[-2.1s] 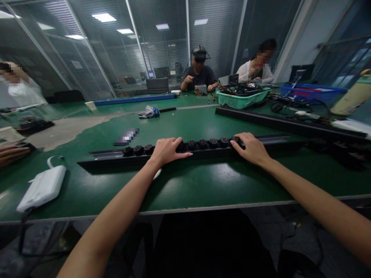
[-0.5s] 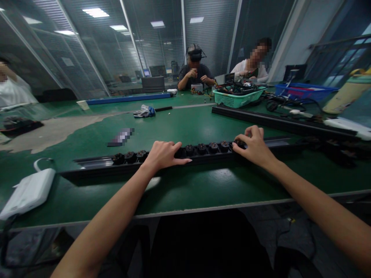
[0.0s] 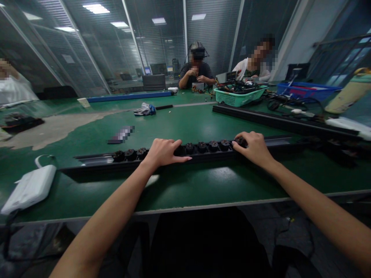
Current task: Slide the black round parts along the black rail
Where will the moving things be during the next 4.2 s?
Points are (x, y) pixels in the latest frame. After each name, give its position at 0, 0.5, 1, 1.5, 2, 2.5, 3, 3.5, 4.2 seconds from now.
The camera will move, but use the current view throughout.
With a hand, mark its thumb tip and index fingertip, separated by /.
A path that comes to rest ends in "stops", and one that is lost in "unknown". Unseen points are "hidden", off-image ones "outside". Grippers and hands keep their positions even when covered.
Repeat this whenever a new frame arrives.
black round part: (240, 142) (241, 141) (242, 141) (243, 141) (245, 140) (247, 140) (248, 139) (250, 139) (252, 139)
right hand: (233, 143)/(236, 141) (233, 143)/(236, 141) (235, 142)/(238, 141) (235, 142)/(239, 142) (237, 142)/(240, 141) (238, 141)/(242, 141) (239, 142)/(243, 141) (241, 142)/(245, 141) (243, 142)/(248, 141)

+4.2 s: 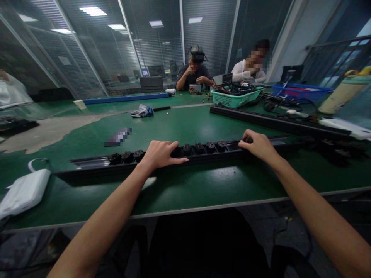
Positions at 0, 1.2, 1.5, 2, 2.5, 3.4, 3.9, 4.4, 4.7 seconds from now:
black round part: (248, 140) (253, 139) (254, 139) (255, 139) (258, 138) (262, 138) (263, 138) stops
right hand: (240, 143)/(244, 142) (244, 142)/(249, 141) (245, 142)/(250, 141) (246, 142)/(251, 141) (249, 141)/(254, 141) (252, 141)/(256, 141) (254, 140)/(259, 140) (256, 141)/(261, 140) (256, 140)/(262, 139)

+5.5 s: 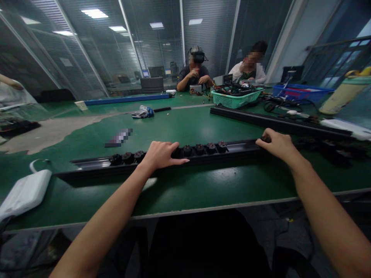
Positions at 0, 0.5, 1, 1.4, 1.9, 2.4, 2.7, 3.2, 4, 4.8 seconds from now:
black round part: (266, 138) (267, 138) (269, 138) (270, 138) (270, 137) (272, 138) (273, 138) (275, 137) (278, 138) (281, 137)
right hand: (256, 141)/(265, 140) (257, 140)/(265, 140) (259, 140)/(267, 140) (260, 140)/(268, 140) (260, 140)/(268, 139) (262, 139)/(269, 140) (263, 139)/(268, 140) (265, 139)/(270, 139) (268, 138)/(273, 138) (270, 139)/(275, 139)

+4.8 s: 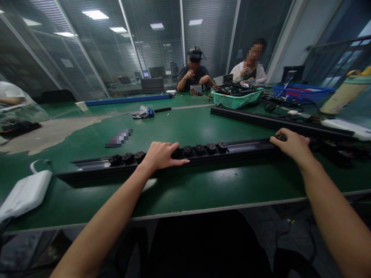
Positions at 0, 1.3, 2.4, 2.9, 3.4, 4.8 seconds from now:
black round part: (282, 137) (288, 136) (293, 136) (295, 136) (298, 136) (315, 137)
right hand: (271, 139)/(276, 139) (277, 138)/(282, 138) (280, 138)/(285, 138) (284, 137)/(289, 137) (287, 136)/(292, 137) (302, 133)/(308, 134)

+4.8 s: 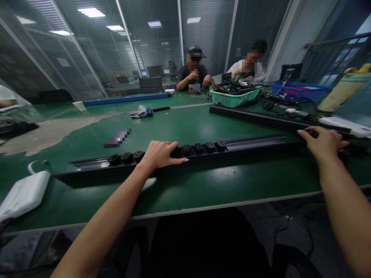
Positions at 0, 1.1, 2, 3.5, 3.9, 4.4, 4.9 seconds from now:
black round part: (221, 145) (221, 145) (222, 146) (226, 145) stops
right hand: (300, 131)/(306, 132) (290, 125)/(286, 117) (217, 147)/(216, 145) (219, 146)/(223, 146) stops

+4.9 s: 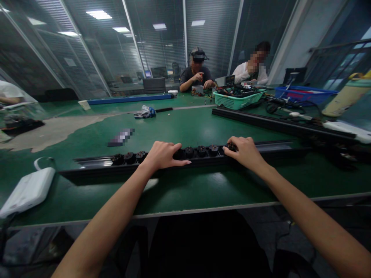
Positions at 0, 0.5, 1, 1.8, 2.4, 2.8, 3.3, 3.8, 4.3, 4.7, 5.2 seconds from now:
black round part: (232, 146) (233, 146) (234, 146) (237, 146) (237, 145) (238, 146) stops
right hand: (224, 148)/(228, 148) (226, 148)/(229, 147) (227, 147)/(230, 147) (228, 147)/(232, 147) (229, 148)/(233, 147) stops

